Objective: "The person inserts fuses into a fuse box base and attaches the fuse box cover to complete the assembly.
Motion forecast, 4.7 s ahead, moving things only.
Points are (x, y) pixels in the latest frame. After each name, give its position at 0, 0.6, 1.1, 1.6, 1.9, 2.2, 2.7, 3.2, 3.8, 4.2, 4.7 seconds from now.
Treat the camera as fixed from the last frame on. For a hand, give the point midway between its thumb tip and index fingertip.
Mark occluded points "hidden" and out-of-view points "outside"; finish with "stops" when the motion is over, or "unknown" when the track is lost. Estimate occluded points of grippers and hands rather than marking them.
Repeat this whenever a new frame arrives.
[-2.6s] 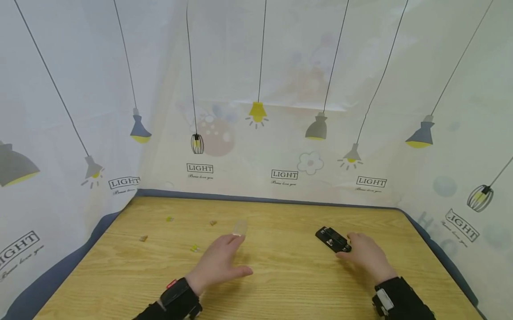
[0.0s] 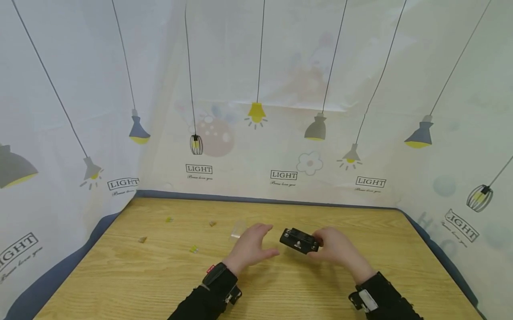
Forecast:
black fuse box base: (300, 241) (286, 250) (277, 252) (270, 255) (269, 258) stops
left hand: (275, 234) (274, 243) (266, 249) (260, 252) (258, 255) (257, 257) (256, 258) (256, 258) (247, 249) (231, 241) (213, 237)
right hand: (308, 244) (295, 249) (288, 250) (281, 253) (279, 255) stops

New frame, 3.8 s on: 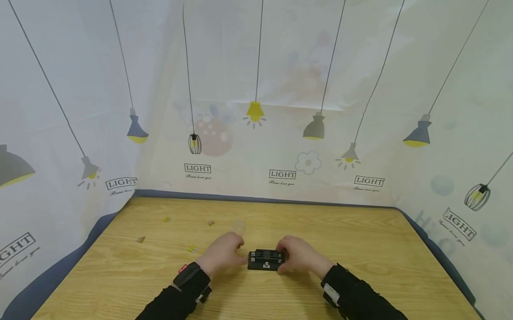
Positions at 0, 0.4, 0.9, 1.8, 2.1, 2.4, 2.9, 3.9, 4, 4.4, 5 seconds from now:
small yellow blade fuse: (192, 249) (192, 249) (192, 249) (192, 249) (192, 249) (193, 250) (194, 249) (195, 250) (195, 249) (196, 247) (209, 241)
left hand: (246, 249) (230, 240) (212, 236) (192, 239) (193, 241) (196, 243) (197, 242) (196, 243) (196, 243) (196, 243) (212, 235)

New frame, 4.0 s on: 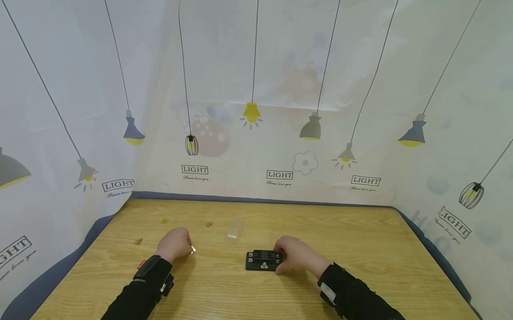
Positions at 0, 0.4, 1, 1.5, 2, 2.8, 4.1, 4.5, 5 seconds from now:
small yellow blade fuse: (192, 250) (193, 248) (206, 242) (223, 243) (238, 242) (257, 244) (271, 250) stops
left hand: (194, 244) (194, 244) (209, 236) (224, 237) (239, 236) (258, 238) (271, 242) stops

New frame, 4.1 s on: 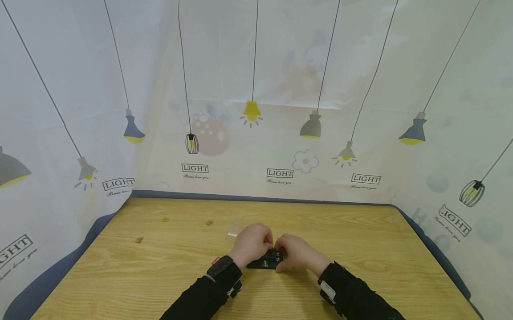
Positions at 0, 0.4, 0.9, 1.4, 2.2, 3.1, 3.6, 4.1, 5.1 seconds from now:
left hand: (271, 240) (271, 241) (272, 242) (272, 243) (272, 243) (271, 243) (271, 243) (271, 244) (259, 223)

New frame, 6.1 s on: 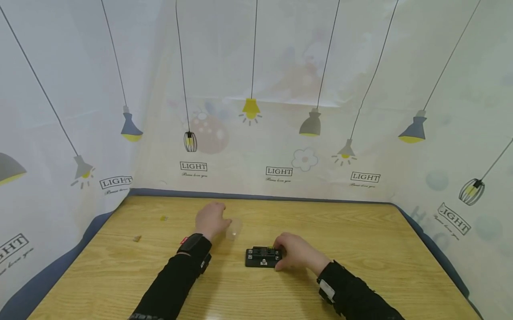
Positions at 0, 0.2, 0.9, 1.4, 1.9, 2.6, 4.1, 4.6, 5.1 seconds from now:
left hand: (230, 212) (226, 212) (212, 211) (212, 217) (212, 214) (212, 214) (209, 211) (215, 206) (224, 206)

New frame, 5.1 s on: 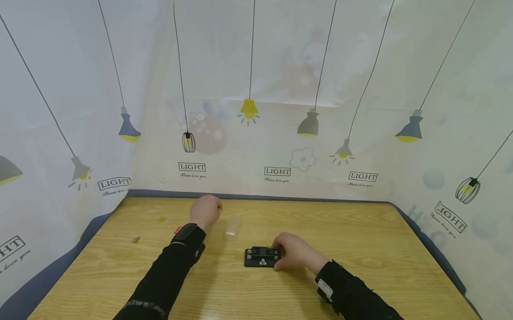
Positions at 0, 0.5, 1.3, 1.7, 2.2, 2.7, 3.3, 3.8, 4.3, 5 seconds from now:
small brown blade fuse: (221, 209) (229, 213) (245, 222) (250, 228) (255, 235) (262, 240) (269, 247) hidden hidden hidden
left hand: (223, 207) (230, 209) (246, 218) (250, 223) (256, 230) (263, 235) (268, 242) (269, 244) stops

